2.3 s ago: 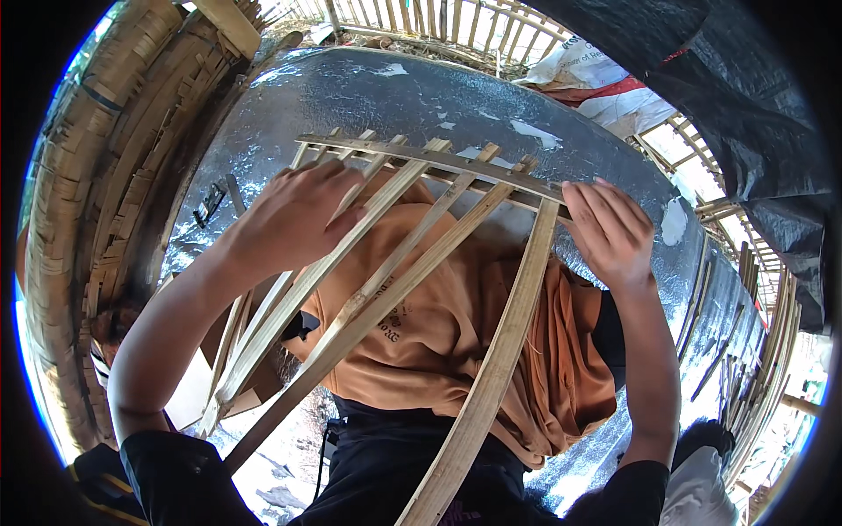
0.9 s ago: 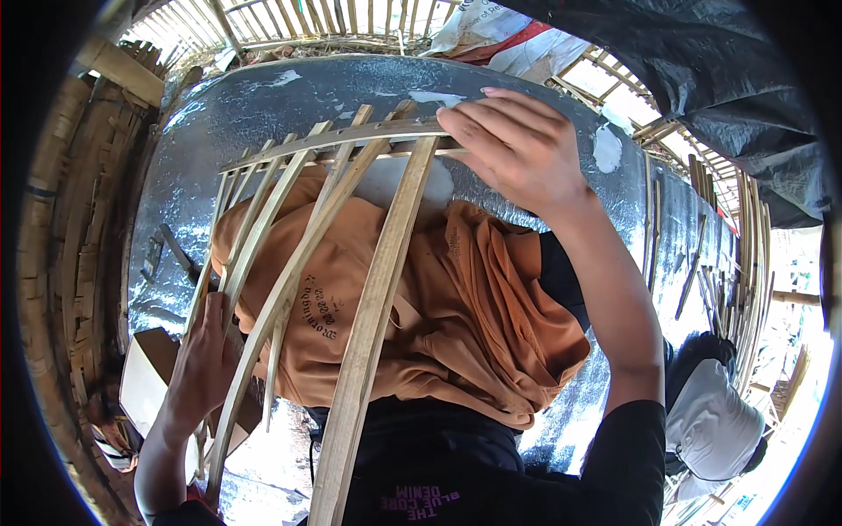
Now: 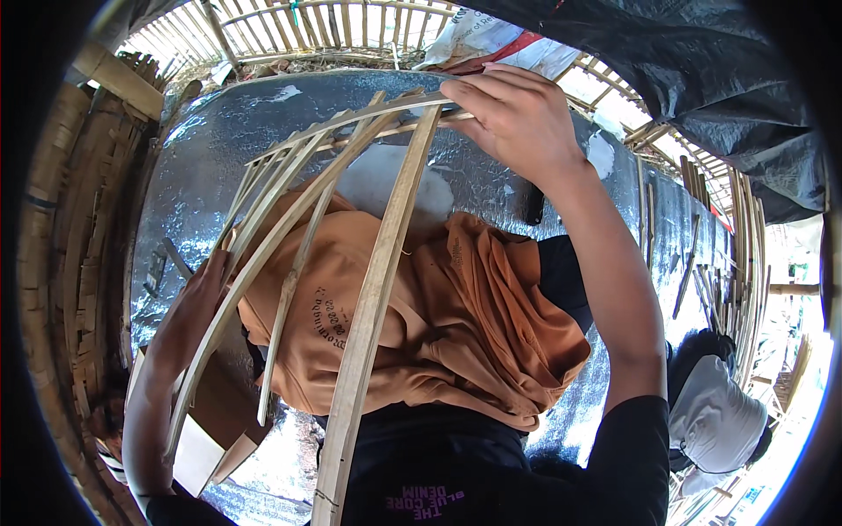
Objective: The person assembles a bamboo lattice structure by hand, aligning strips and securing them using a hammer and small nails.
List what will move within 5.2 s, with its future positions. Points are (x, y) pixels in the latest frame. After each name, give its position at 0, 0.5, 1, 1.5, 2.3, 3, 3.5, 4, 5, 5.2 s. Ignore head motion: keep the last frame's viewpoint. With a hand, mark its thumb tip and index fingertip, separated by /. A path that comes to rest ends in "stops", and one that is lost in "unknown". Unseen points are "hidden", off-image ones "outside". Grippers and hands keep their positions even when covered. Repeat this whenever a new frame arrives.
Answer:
bamboo lattice frame: (305, 210) (319, 226) (307, 236) (299, 254) (290, 257) (309, 204) (304, 220) (300, 194) (261, 140) (275, 153)
left hand: (221, 292)/(223, 249) (282, 325)/(244, 241) outside/(300, 383) (346, 504)/(327, 423) (209, 272)/(210, 275) (199, 311)/(267, 345) (207, 361)/(246, 334) (192, 332)/(224, 299) (191, 207)/(200, 190) (208, 215)/(212, 195)
right hand: (454, 122)/(452, 94) (468, 131)/(461, 97) (471, 128)/(464, 96) (479, 136)/(473, 105) (487, 141)/(477, 118) (462, 112)/(464, 95) (473, 127)/(472, 97) (501, 115)/(492, 79) (400, 96)/(396, 85) (396, 104)/(396, 97)

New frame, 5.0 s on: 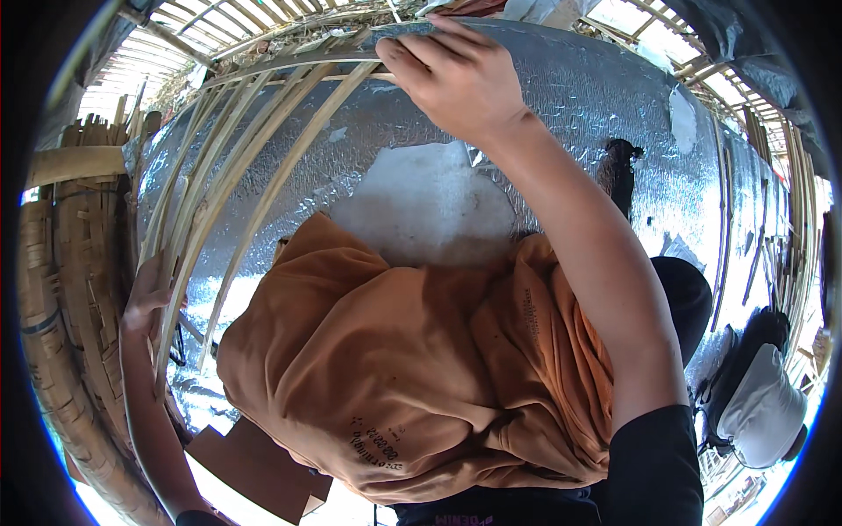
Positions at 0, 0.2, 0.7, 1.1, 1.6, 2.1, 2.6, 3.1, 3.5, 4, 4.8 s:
bamboo lattice frame: (230, 171) (255, 177) (276, 174) (261, 177) (259, 191) stops
black multi-tool claw hammer: (617, 179) (617, 179) (617, 179) (617, 179) (617, 179) (617, 179) (617, 179) (618, 172) (547, 156) (445, 132) (459, 111)
left hand: (171, 300)/(180, 258) (196, 295)/(197, 256) (228, 257)/(211, 227) (381, 168)/(362, 96) (398, 152)/(382, 85) (399, 153)/(386, 89) (397, 155)/(392, 91) (401, 154)/(393, 95) unknown
right hand: (402, 67)/(390, 51) (400, 80)/(396, 70) (426, 118)/(412, 99) (432, 133)/(414, 106) (427, 132)/(412, 105) (429, 138)/(420, 113) (426, 136)/(420, 114) (602, 180)/(636, 176) (558, 154)/(552, 148) (454, 154)/(466, 117) (454, 142)/(474, 110)

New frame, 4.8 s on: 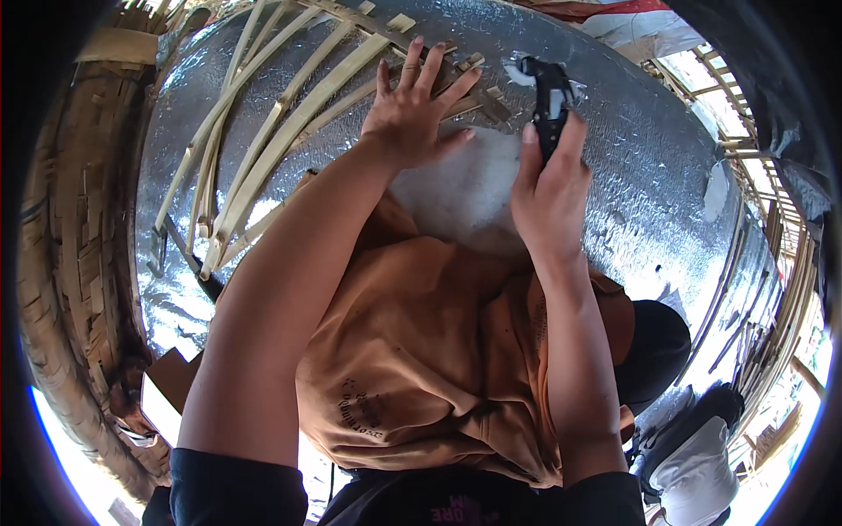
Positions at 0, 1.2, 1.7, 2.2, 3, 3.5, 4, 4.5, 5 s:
black multi-tool claw hammer: (549, 112) (484, 119) (715, 138) (543, 125) (499, 125) (505, 119) (579, 91) (515, 108) (502, 125)
right hand: (525, 135)/(554, 114) (497, 121)/(520, 96) (682, 144)/(705, 87) (533, 144)/(551, 143) (500, 141)/(524, 131) (506, 138)/(528, 134) (518, 114)/(545, 111) (498, 134)/(524, 119) (500, 144)/(523, 134)

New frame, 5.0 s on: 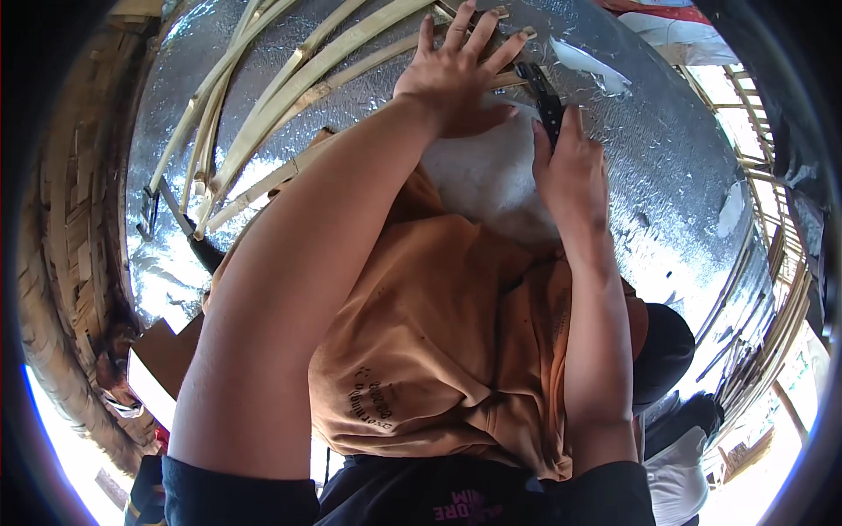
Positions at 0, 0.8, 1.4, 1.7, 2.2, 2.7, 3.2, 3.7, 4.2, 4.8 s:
bamboo lattice frame: (284, 99) (284, 99) (284, 99) (290, 100) (320, 67) (357, 19) (345, 14) (285, 11) outside (347, 47)
black multi-tool claw hammer: (547, 108) (561, 105) (620, 108) (613, 119) (634, 117) (599, 98) (601, 102) (598, 102) (598, 103) (587, 99)
left hand: (520, 101)/(519, 29) (517, 108)/(521, 38) (517, 103)/(526, 31) (504, 88)/(515, 30) (505, 59)/outside (490, 36)/outside (466, 16)/outside outside outside (447, 88)/(485, 46)
right hand: (539, 126)/(565, 120) (548, 125)/(577, 124) (559, 116)/(589, 111) (587, 129)/(601, 139) (614, 113)/(608, 131) (575, 104)/(576, 118) (579, 104)/(577, 121) (578, 107)/(577, 124) (576, 109)/(575, 122) (573, 102)/(575, 117)

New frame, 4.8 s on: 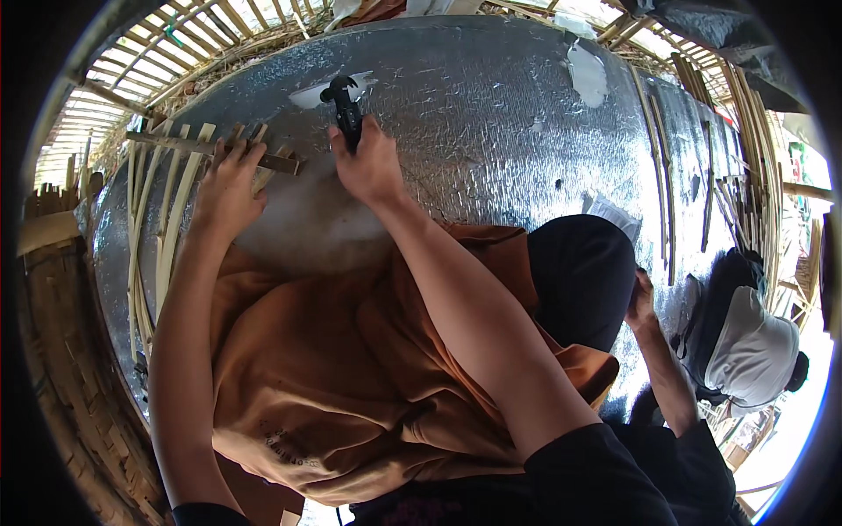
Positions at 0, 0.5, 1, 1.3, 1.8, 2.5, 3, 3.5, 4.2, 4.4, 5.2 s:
bamboo lattice frame: (178, 217) (173, 222) (173, 222) (173, 222) (173, 222) (165, 254) (162, 277) stops
black multi-tool claw hammer: (347, 116) (347, 117) (339, 119) (346, 113) (353, 113) (376, 115) (313, 112) (316, 152) (313, 171) (317, 156) (257, 90)
left hand: (256, 194)/(258, 146) (249, 195)/(251, 145) (225, 196)/(231, 155) (240, 182)/(248, 138) (250, 193)/(252, 141) (294, 185)/(261, 126) unknown
right hand: (333, 131)/(355, 136) (330, 131)/(350, 135) (596, 294)/(586, 299) (342, 135)/(359, 134) (337, 129)/(357, 132) (362, 126)/(374, 135) (295, 167)/(313, 138) (314, 182)/(323, 150) (316, 194)/(329, 177) (319, 183)/(333, 161) (246, 141)/(266, 104)

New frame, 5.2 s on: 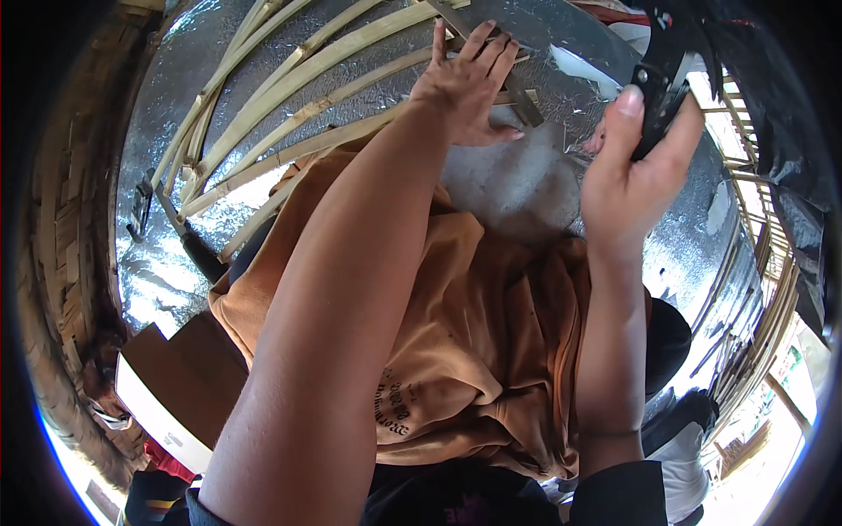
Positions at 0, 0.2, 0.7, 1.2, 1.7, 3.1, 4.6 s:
black multi-tool claw hammer: (662, 82) (560, 106) (630, 112) (652, 127) (600, 112) (597, 115) (566, 126)
right hand: (614, 94)/(636, 83) (550, 124)/(573, 111) (589, 127)/(611, 125) (568, 137)/(589, 123) (585, 134)/(611, 115) (576, 134)/(599, 114) (559, 144)/(576, 130)

